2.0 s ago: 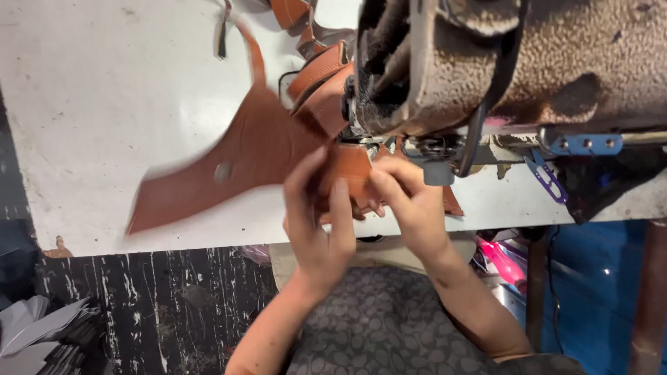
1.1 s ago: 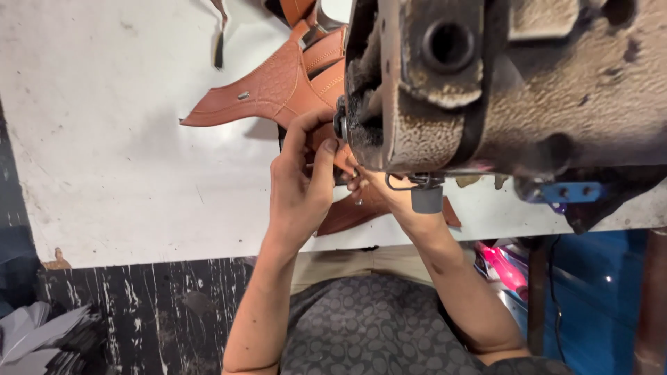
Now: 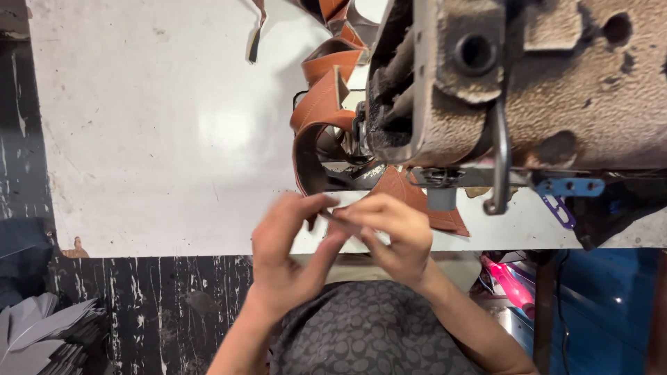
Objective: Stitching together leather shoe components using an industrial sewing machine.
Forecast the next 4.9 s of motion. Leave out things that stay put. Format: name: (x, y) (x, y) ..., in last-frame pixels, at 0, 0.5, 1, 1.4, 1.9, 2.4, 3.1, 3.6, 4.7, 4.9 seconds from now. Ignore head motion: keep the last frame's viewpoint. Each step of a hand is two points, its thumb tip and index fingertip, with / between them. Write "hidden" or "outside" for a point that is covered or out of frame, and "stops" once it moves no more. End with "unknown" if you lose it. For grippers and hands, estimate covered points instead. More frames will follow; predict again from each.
brown leather shoe upper: (318, 130) (339, 149) (341, 124) (354, 136) (352, 100) stops
brown leather shoe upper: (401, 196) (401, 196) (401, 196) (402, 211) (290, 253) (290, 127) (311, 83) (303, 71) (346, 178) (348, 170)
left hand: (336, 228)/(331, 203) (350, 157)/(352, 145) (343, 118)/(348, 111) (346, 103)/(348, 92) (375, 252)/(350, 223) (339, 163)/(337, 138) (343, 121)/(346, 105) (301, 90)/(299, 66) (341, 171)/(351, 153) (339, 161)/(348, 144)
right hand: (353, 229)/(350, 213) (378, 166)/(367, 164) (380, 166)/(369, 166) (425, 235)/(441, 206) (389, 235)/(369, 222) (369, 162)/(368, 162) (375, 159)/(365, 150) (393, 172)/(382, 172) (375, 173)/(359, 176) (373, 163)/(361, 164)

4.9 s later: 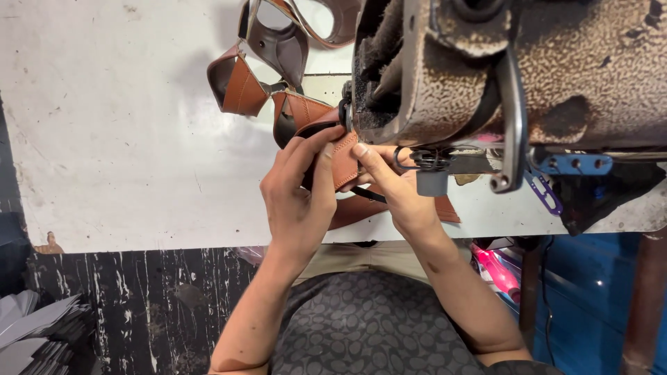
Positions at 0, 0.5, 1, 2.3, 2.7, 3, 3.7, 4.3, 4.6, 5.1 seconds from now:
brown leather shoe upper: (336, 156) (350, 123) (323, 71) (323, 71) (323, 71) (323, 71) (323, 71) (323, 71) (323, 71) hidden
brown leather shoe upper: (373, 208) (373, 208) (406, 207) (292, 67) (290, 35) (300, 27) (318, 155) (342, 152) (348, 147) (348, 85)
left hand: (327, 149)/(336, 130) (331, 110)/(343, 94) (325, 160)/(315, 136) (339, 124)/(340, 100) (338, 82)/(343, 63) (340, 64)/(335, 29) (371, 259)/(349, 190) (338, 140)/(341, 129) (341, 131)/(343, 123) (343, 72)/(349, 73)
right hand: (365, 150)/(352, 152) (370, 148)/(356, 151) (429, 227)/(445, 214) (364, 143)/(359, 140) (368, 142)/(356, 136) (390, 144)/(388, 156) (338, 242)/(342, 202) (371, 154)/(358, 153) (369, 146)/(358, 146) (385, 150)/(369, 154)

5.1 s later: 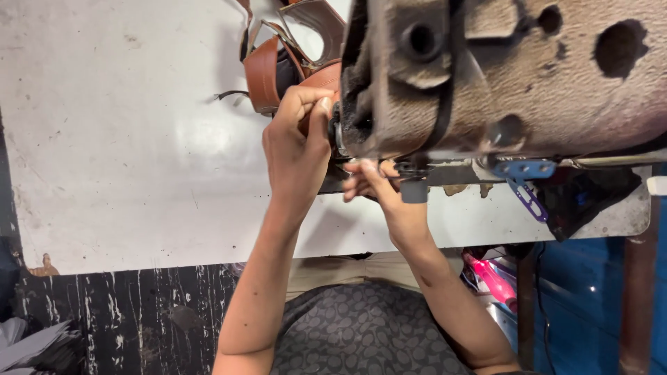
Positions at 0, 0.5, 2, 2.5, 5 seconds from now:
brown leather shoe upper: (328, 109) (256, 184) stops
clear plastic bag: hidden (240, 268) (278, 200) (241, 255) (294, 302)
left hand: (323, 98)/(328, 99) (335, 232)/(334, 231) (299, 193)/(301, 193) (273, 301)/(276, 294) (260, 230)/(242, 225)
right hand: (365, 167)/(351, 171) (431, 240)/(417, 242) (419, 297)/(438, 263) (285, 256)/(302, 232) (395, 209)/(432, 250)

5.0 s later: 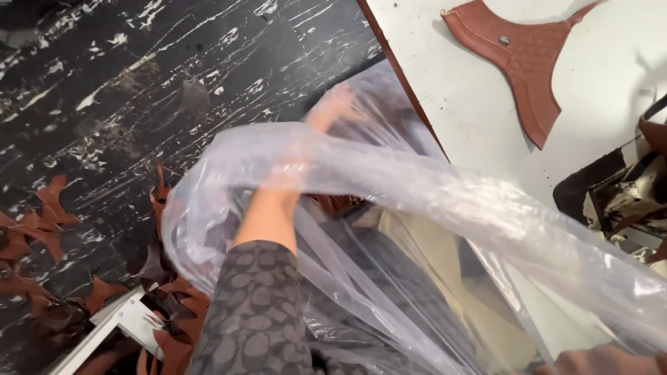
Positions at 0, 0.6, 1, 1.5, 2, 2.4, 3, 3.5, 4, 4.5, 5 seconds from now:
clear plastic bag: (386, 219) (358, 247) (381, 257) (362, 222) (384, 174) (367, 192) (361, 233) (372, 253) (370, 240) (369, 227) (371, 241)
stack of brown leather uppers: hidden (328, 165) (341, 170) (367, 187) (586, 54) (646, 84) stops
thick stack of brown leather uppers: hidden hidden hidden hidden hidden hidden hidden hidden (328, 171) (320, 185) (294, 168)
left hand: (367, 119)/(353, 91) (322, 173)/(317, 148) (332, 177)/(333, 146) (323, 175)/(353, 155) (450, 95)/(486, 21) outside (522, 147)/(501, 139) (366, 163)/(376, 146) (348, 146)/(350, 137) (334, 171)/(339, 158) (324, 166)/(331, 147)
right hand: outside/(663, 371) (641, 334)/(566, 303) (637, 317)/(557, 276) (530, 231)/(460, 196) (478, 220)/(437, 191) (472, 233)/(429, 203) (518, 242)/(458, 209) (546, 314)/(476, 279) unknown

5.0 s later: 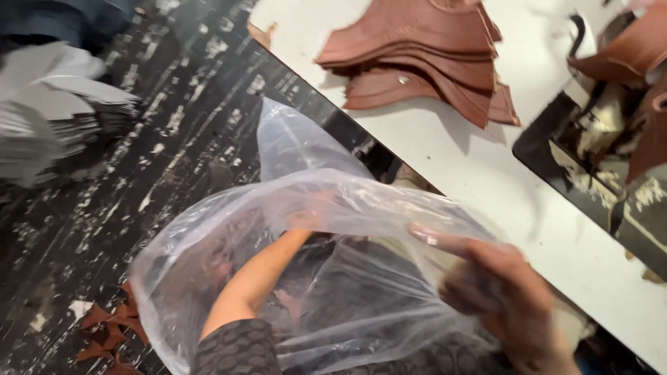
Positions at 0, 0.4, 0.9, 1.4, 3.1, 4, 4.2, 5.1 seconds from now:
clear plastic bag: (313, 255) (307, 233) (399, 239) (365, 222) (394, 270) (339, 237) (281, 217) (271, 188)
thick stack of brown leather uppers: (318, 224) (336, 258) (430, 150) (483, 88) stops
small stack of brown leather uppers: hidden hidden hidden hidden hidden (321, 144) (311, 143) (194, 282)
left hand: (346, 218)/(349, 200) (317, 295)/(329, 247) (399, 132)/(408, 119) (379, 182)/(373, 167) (353, 236)/(351, 232) (336, 163)/(331, 167) (325, 177)/(321, 179) (222, 288)/(212, 293)
right hand: (478, 244)/(419, 235) (431, 213)/(400, 202) (446, 242)/(424, 258) (446, 247)/(418, 225) outside (335, 350)/(307, 329) (371, 203)/(371, 194) (383, 151)/(383, 153)

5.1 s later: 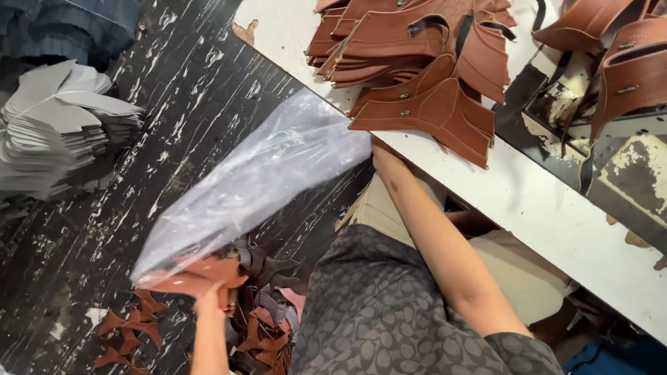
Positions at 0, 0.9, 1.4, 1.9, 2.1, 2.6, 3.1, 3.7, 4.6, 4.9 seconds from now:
clear plastic bag: (255, 177) (287, 98) hidden hidden hidden hidden hidden hidden hidden hidden
small stack of brown leather uppers: (436, 112) (436, 112) (436, 112) (436, 112) (454, 126) (555, 259) (609, 238) (598, 232) stops
small stack of brown leather uppers: (200, 276) (353, 209) (518, 215) (574, 232) (550, 215) (575, 267) (600, 242) (645, 237) stops
brown leather shoe upper: hidden hidden hidden hidden hidden hidden hidden (556, 237) (659, 56) outside
left hand: (227, 279)/(219, 286) (356, 226)/(359, 218) (536, 260)/(533, 237) (443, 159)/(438, 113) (426, 144)/(417, 92) (510, 255)/(562, 190) (537, 247)/(600, 201) (607, 308)/(637, 261) outside outside
right hand: (362, 127)/(365, 129) (391, 210)/(389, 219) (658, 344)/(644, 326) (542, 261)/(653, 243) (532, 257)/(617, 220) (569, 273)/(601, 228) (592, 295)/outside (661, 286)/(625, 264) (663, 172)/(651, 165) outside/(657, 162)

